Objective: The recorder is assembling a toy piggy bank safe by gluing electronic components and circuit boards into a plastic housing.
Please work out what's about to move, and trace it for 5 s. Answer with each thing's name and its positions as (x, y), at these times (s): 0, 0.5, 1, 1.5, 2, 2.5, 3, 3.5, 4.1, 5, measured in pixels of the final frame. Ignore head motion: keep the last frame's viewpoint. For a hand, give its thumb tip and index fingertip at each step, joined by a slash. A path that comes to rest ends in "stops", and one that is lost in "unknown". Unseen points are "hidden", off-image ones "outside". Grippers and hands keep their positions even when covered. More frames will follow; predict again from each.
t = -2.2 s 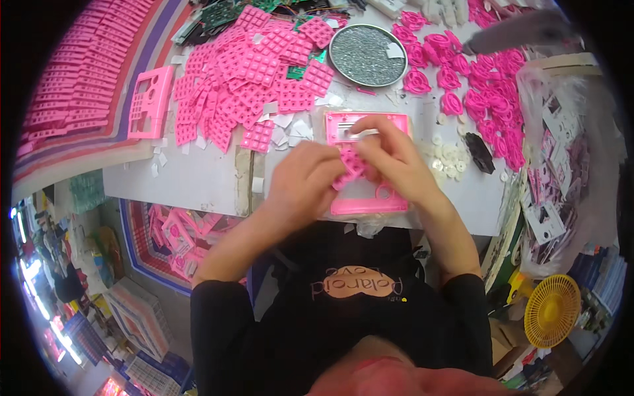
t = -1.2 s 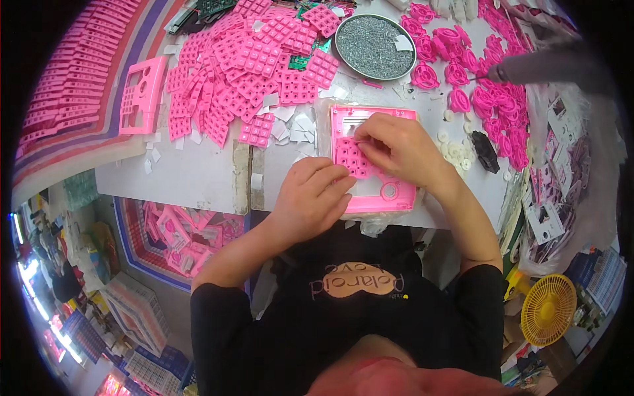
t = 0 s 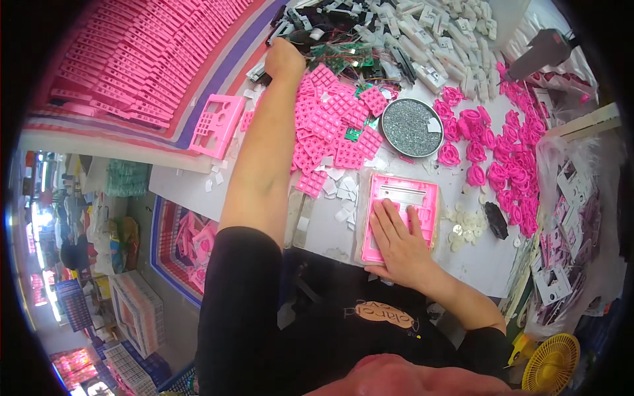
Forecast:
brown circuit board with wires: hidden (352, 114) (380, 226) (359, 199) (368, 205) (362, 207) (378, 231) (367, 210) (375, 213) (386, 259)
left hand: (303, 53)/(282, 48) (324, 109)/(331, 97) (365, 240)/(370, 213) (338, 201)/(348, 201) (350, 210)/(365, 198) (343, 207)/(357, 193) (360, 227)/(378, 209) (345, 203)/(370, 200) (351, 205)/(376, 205) (367, 252)/(377, 251)
right hand: (370, 271)/(377, 218) (423, 200)/(394, 172) (409, 240)/(408, 224) (381, 287)/(377, 288) (414, 224)/(419, 218) (419, 242)/(403, 235) (402, 243)/(402, 236) (394, 266)/(407, 232) (397, 249)/(400, 246) (420, 278)/(424, 256)

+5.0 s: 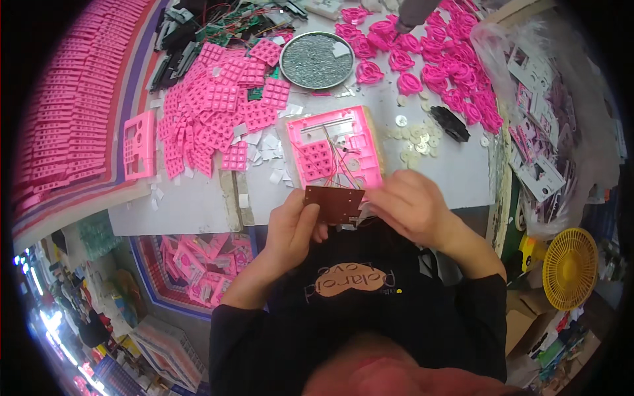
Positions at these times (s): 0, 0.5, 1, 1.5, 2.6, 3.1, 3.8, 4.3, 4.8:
brown circuit board with wires: (333, 205) (329, 219) (335, 212) (319, 162) (323, 152) (319, 159) (314, 157) (323, 157) (317, 157)
gray electric screwdriver: (420, 9) (420, 9) (420, 9) (420, 9) (420, 9) (420, 9) (420, 9) (436, 1) (414, 138)
left hand: (310, 205)/(323, 200) (316, 220)/(328, 218) (320, 220)/(326, 211) (326, 247)/(310, 198) (317, 167)/(315, 154) (322, 51)/(314, 51) (324, 175)/(325, 171) (330, 176)/(328, 174) (333, 174)/(329, 173)
right hand: (380, 212)/(371, 187) (346, 229)/(323, 209) (341, 213)/(336, 202) (326, 159)/(322, 144) (335, 199)/(328, 167) (336, 203)/(326, 168) (356, 179)/(348, 156) (394, 9)/outside (335, 165)/(334, 140)

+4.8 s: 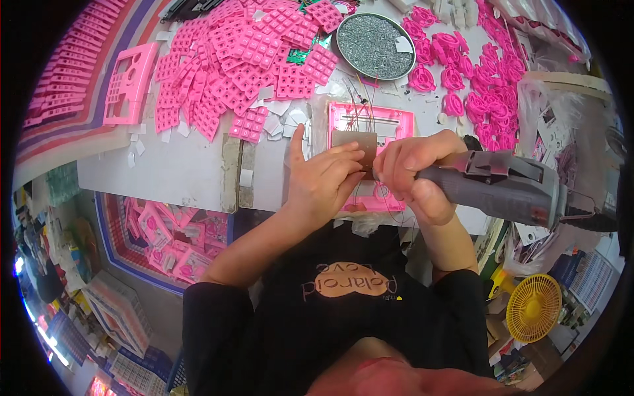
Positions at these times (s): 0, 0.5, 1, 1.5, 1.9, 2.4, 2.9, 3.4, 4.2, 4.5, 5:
gray electric screwdriver: (490, 185) (489, 164) (506, 177) (493, 188) (475, 198) (451, 199) (495, 204) (473, 149) (539, 93) stops
left hand: (358, 172)/(356, 170) (357, 177)/(354, 172) (357, 176)/(355, 173) (363, 161)/(361, 153) (369, 45)/(365, 46) (375, 30)/(366, 30) (341, 184)/(340, 179) (359, 214)/(355, 201) (349, 195)/(353, 192) (347, 187)/(346, 184) (344, 182)/(343, 174)
right hand: (418, 188)/(415, 155) (414, 154)/(418, 132) (419, 173)/(412, 146) (421, 191)/(414, 162) (395, 203)/(394, 179) (369, 205)/(376, 187) (420, 227)/(411, 186) (373, 150)/(374, 127) (380, 151)/(382, 97) (360, 174)/(347, 148) (358, 172)/(348, 153)

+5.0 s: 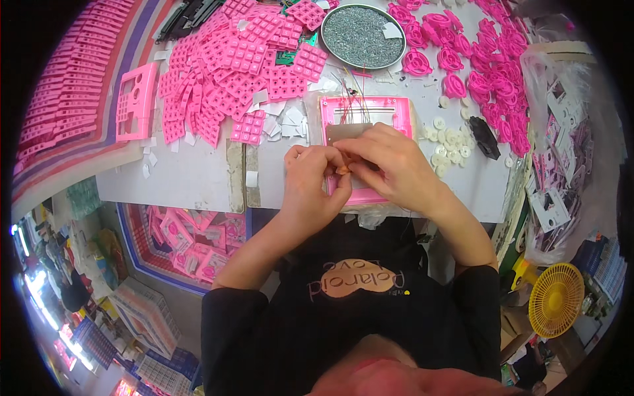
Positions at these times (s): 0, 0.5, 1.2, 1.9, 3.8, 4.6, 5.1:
left hand: (345, 175)/(341, 167) (337, 174)/(334, 157) (346, 180)/(344, 173) (346, 174)/(347, 165) (364, 199)/(370, 191) (393, 177)/(397, 168) (377, 206)/(382, 199)
right hand: (356, 165)/(342, 146) (363, 167)/(355, 153) (363, 172)/(360, 162) (363, 191)/(362, 182) (376, 206)/(381, 195) (398, 207)/(403, 200) (402, 205)/(404, 195)

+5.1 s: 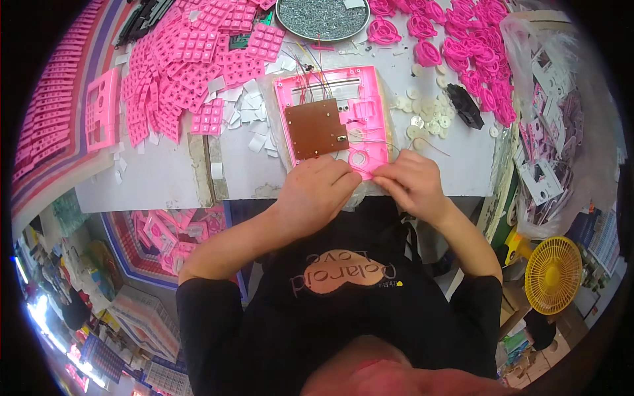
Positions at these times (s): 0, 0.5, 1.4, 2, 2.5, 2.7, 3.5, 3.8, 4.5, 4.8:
left hand: (352, 187)/(356, 179) (350, 189)/(356, 179) (343, 195)/(375, 175) (349, 197)/(373, 175) (306, 80)/(297, 66) (310, 84)/(306, 72) (331, 104)/(332, 100) (334, 108)/(335, 104) (334, 97)/(329, 92) (335, 99)/(330, 94)
right hand: (379, 184)/(380, 173) (377, 182)/(377, 174) (387, 182)/(378, 166) (333, 90)/(344, 85) (323, 129)/(318, 118) (329, 130)/(321, 110) (357, 133)/(361, 128) (360, 136)/(365, 131) (354, 111)/(355, 103) (359, 118)/(356, 112)

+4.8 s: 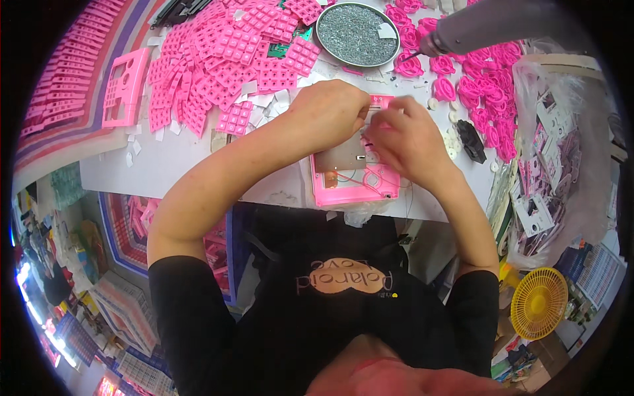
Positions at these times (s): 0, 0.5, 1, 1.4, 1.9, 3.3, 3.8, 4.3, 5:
white plastic motor module: hidden hidden hidden hidden hidden (382, 29) (356, 136) (358, 142) (373, 142)
left hand: (358, 120)/(353, 115) (358, 120)/(357, 115) (347, 119)/(352, 112) (327, 151)/(323, 145) (347, 114)/(346, 107) (325, 118)/(325, 111) (335, 142)/(341, 131) (345, 146)/(346, 137) (357, 130)/(349, 126)
right hand: (378, 141)/(376, 135) (382, 148)/(371, 137) (375, 150)/(367, 126) (374, 152)/(367, 126) (371, 120)/(369, 101) (399, 51)/(410, 28) (380, 155)/(370, 127) (379, 157)/(366, 138) (397, 154)/(384, 118)

